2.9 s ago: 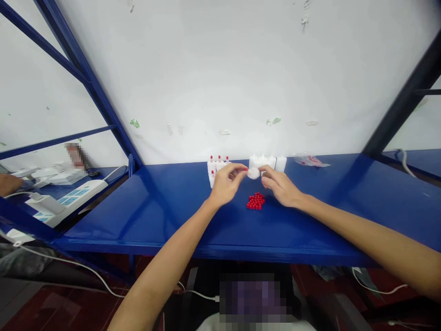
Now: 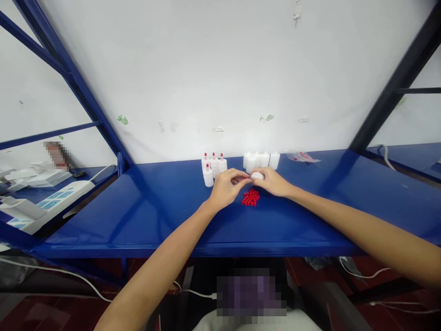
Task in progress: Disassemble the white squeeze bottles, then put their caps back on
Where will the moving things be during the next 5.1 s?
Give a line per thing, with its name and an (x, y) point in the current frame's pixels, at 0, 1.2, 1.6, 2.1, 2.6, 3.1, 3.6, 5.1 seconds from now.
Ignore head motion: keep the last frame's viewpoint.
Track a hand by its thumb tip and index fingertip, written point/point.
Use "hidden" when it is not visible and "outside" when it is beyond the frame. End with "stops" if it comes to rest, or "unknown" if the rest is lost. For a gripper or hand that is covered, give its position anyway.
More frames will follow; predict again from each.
white squeeze bottle with red cap: (235, 181) hidden (192, 162) (196, 164) (199, 165) hidden hidden hidden
left hand: (251, 180)/(250, 178) (250, 179)/(251, 178) (202, 153)/(200, 155) (208, 159)/(208, 160) (207, 161)/(206, 161) (243, 193)/(249, 190) (247, 196)/(250, 192) (247, 193)/(248, 193)
right hand: (250, 180)/(252, 182) (250, 176)/(255, 186) (249, 177)/(259, 182) (256, 171)/(260, 183) stops

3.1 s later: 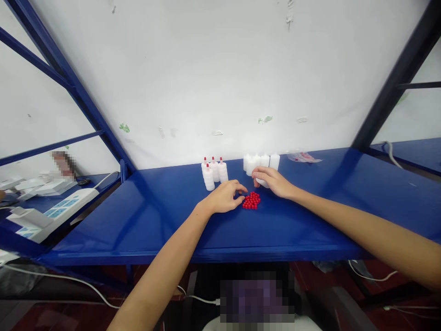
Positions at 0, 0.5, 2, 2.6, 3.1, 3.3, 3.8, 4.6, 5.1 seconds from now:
left hand: (244, 196)/(250, 193) (248, 199)/(250, 195) (248, 197)/(249, 196) (249, 182)/(250, 180) (251, 186)/(255, 183) (251, 185)/(254, 183) (231, 184)/(235, 184) (251, 184)/(256, 179) (252, 185)/(259, 180)
right hand: (253, 174)/(254, 181) (253, 174)/(253, 181) (253, 175)/(252, 183) (251, 175)/(255, 189) (247, 183)/(253, 193) (247, 182)/(252, 191) (252, 174)/(253, 183) (250, 181)/(253, 191) (252, 183)/(260, 191)

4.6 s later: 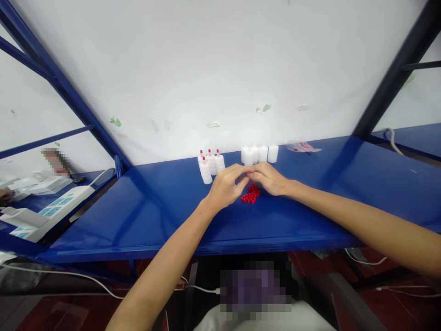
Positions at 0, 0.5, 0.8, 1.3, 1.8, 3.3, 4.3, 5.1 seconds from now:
white squeeze bottle with red cap: hidden hidden hidden (228, 181) hidden (215, 176) stops
left hand: (248, 177)/(254, 171) (249, 177)/(256, 172) (250, 179)/(258, 174) (227, 167)/(229, 164) (224, 172)/(227, 166) (241, 187)/(244, 188) (229, 168)/(231, 167) (227, 168)/(229, 167)
right hand: (247, 174)/(251, 183) (249, 175)/(257, 183) (251, 177)/(255, 185) (248, 171)/(255, 172) (254, 168)/(254, 174) (256, 165)/(254, 172) (254, 167)/(253, 174) (254, 168)/(252, 175)

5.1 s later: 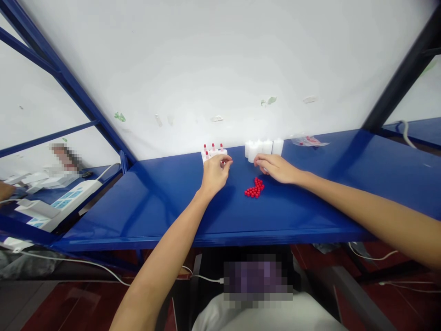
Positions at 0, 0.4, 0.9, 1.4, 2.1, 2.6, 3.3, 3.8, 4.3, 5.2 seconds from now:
left hand: (231, 162)/(233, 161) (231, 161)/(233, 161) (244, 170)/(247, 171) (250, 169)/(251, 168) (253, 171)/(255, 171) (256, 174)/(260, 171) (217, 156)/(218, 154) (219, 159)/(219, 154) (243, 166)/(243, 163) (255, 171)/(258, 168)
right hand: (258, 162)/(257, 169) (258, 162)/(257, 169) (257, 162)/(256, 169) (260, 167)/(254, 167) (255, 174)/(246, 167) (252, 170)/(247, 168) (256, 168)/(252, 169) (255, 172)/(254, 167) (260, 169)/(270, 174) (254, 172)/(249, 169)

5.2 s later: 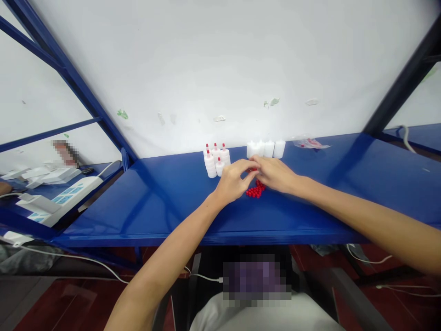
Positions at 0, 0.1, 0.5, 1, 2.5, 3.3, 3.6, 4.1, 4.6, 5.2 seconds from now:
white squeeze bottle with red cap: (264, 168) (263, 168) (260, 168) (258, 166) (226, 159) stops
white squeeze bottle: (279, 148) (279, 148) (279, 148) (279, 148) (279, 148) (276, 162) (275, 162) (273, 161) (269, 162) (261, 167)
left hand: (257, 171)/(260, 169) (257, 171)/(259, 169) (254, 170)/(256, 167) (250, 167)/(251, 165) (249, 177)/(253, 179) (254, 181)/(266, 179) (256, 182)/(265, 181) (255, 180)/(259, 182) (253, 179)/(254, 180) (253, 172)/(253, 170)
right hand: (255, 172)/(251, 169) (254, 174)/(250, 168) (250, 169)/(252, 174) (255, 166)/(251, 166) (280, 136)/(277, 137) (268, 154)/(269, 156) (267, 154)/(267, 158) (263, 157)/(263, 161) (262, 162)/(262, 164) (255, 171)/(253, 169)

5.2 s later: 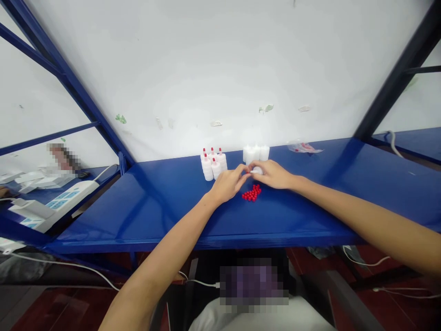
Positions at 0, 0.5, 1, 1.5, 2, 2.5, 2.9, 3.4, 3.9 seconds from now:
left hand: (249, 176)/(249, 173) (249, 176)/(251, 173) (250, 177)/(249, 174) (252, 177)/(253, 174) (230, 171)/(231, 171) (235, 171)/(235, 166) (248, 180)/(248, 173) (259, 185)/(255, 171) (255, 185)/(250, 168)
right hand: (251, 175)/(249, 173) (250, 175)/(252, 179) (248, 173)/(252, 178) (247, 173)/(248, 178) (255, 163)/(251, 169) (252, 164)/(251, 172) (244, 176)/(253, 180) (246, 183)/(247, 187) (245, 175)/(246, 178)

